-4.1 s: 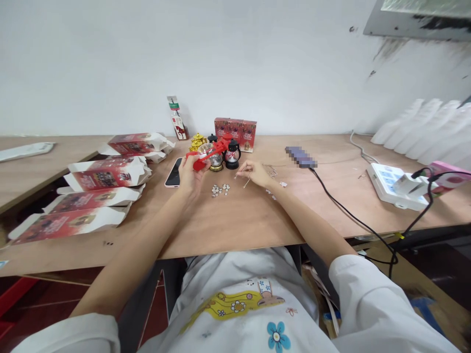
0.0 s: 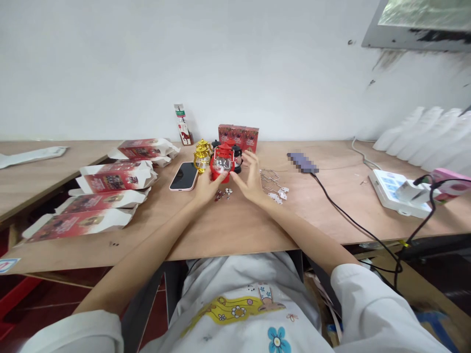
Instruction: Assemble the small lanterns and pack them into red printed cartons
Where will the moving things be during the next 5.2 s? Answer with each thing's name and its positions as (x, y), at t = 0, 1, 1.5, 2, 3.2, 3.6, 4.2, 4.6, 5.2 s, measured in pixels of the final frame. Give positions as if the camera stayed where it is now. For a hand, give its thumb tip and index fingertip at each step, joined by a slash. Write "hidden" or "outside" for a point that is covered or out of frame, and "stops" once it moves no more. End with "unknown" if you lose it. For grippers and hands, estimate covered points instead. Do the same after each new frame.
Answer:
red mini lantern: (223, 164) (243, 168) (243, 168) (244, 167) (241, 172) stops
red printed carton: (113, 181) (107, 180) (97, 184) hidden (226, 146) (233, 148) (227, 144) (229, 141) (222, 147)
right hand: (232, 174)/(239, 154) (244, 171)/(248, 158) (237, 178)/(235, 167) (232, 180)/(234, 165) (242, 167)/(245, 166) (246, 164)/(249, 162) (233, 170)/(240, 156) (229, 170)/(236, 153) (229, 173)/(232, 160)

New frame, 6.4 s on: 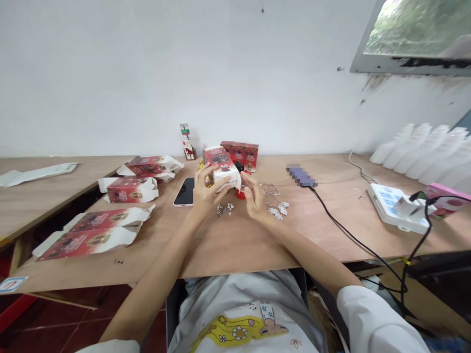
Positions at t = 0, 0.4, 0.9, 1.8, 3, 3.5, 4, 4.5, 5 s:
red printed carton: (222, 167) (221, 163) (220, 167) (224, 169) (220, 173) (222, 174) (223, 171) (232, 199) (222, 186)
left hand: (229, 187)/(229, 178) (230, 188)/(230, 179) (231, 188)/(229, 179) (228, 187)/(228, 178) (233, 188)/(232, 174) (234, 193)/(233, 178) (226, 189)/(218, 173) (231, 192)/(228, 171) (222, 181)/(207, 171)
right hand: (246, 187)/(237, 176) (238, 187)/(236, 182) (240, 184)/(240, 179) (237, 185)/(240, 174) (235, 186)/(239, 177) (232, 190)/(237, 170) (232, 197)/(224, 193) (235, 196)/(233, 177) (249, 179)/(252, 164)

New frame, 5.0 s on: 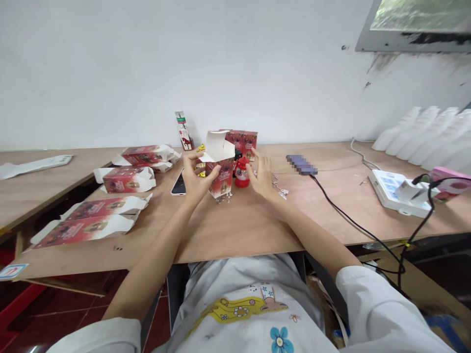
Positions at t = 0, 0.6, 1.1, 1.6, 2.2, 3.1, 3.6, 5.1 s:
red mini lantern: (242, 174) (276, 139) (245, 153) (239, 158) hidden hidden hidden hidden
red printed carton: (219, 173) (230, 174) (237, 182) (239, 184) (239, 183) (240, 183) (239, 182) (260, 146)
left hand: (219, 167)/(203, 158) (231, 177)/(215, 167) (237, 179)/(223, 171) (239, 181)/(225, 171) (239, 181)/(226, 155) (237, 178)/(230, 164) (237, 176)/(228, 162) (242, 198)/(240, 189)
right hand: (248, 166)/(250, 150) (251, 148)/(273, 121) (241, 159)/(252, 131) (237, 172)/(237, 148) (238, 170)/(244, 172) (241, 162)/(232, 164) (238, 162)/(231, 160) (259, 157)/(270, 146)

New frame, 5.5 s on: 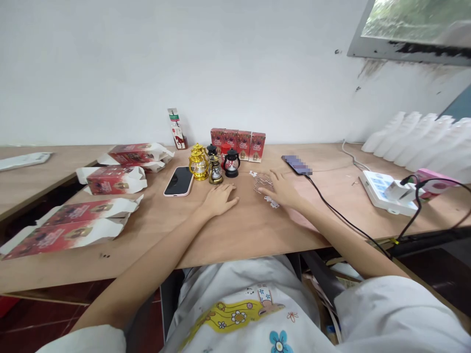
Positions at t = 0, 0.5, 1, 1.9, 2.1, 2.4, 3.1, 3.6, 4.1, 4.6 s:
bronze mini lantern with black base: (215, 171) (215, 170) (234, 173) (237, 178) (237, 177) (235, 179) (237, 180) (238, 183) stops
left hand: (238, 199)/(237, 190) (216, 176)/(210, 177) (224, 172)/(223, 177) (227, 195)/(228, 197) (227, 197)/(226, 197) (226, 198)/(226, 197) (225, 173)/(224, 172) (233, 182)/(234, 183) (232, 183)/(232, 185) (232, 184)/(233, 187)
right hand: (260, 190)/(262, 174) (258, 204)/(262, 194) (245, 197)/(248, 174) (232, 186)/(235, 172) (234, 185)/(237, 171) (234, 187)/(235, 171) (236, 184)/(242, 173) (233, 185)/(233, 172) (229, 194)/(228, 171) (229, 191)/(231, 177)

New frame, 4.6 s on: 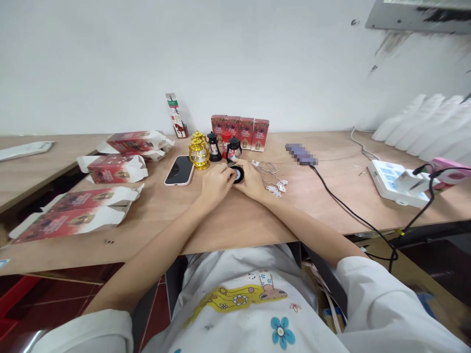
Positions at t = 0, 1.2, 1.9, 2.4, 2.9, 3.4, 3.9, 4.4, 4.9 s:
left hand: (233, 173)/(234, 176) (226, 170)/(226, 173) (234, 171)/(233, 171) (235, 172)/(232, 172) (227, 179)/(226, 179) (225, 184)/(224, 185) (234, 170)/(232, 172) stops
right hand: (230, 180)/(232, 166) (235, 173)/(242, 162) (229, 177)/(234, 168) (231, 177)/(235, 167) (236, 172)/(241, 162) (235, 173)/(239, 164) (232, 175)/(236, 166) stops

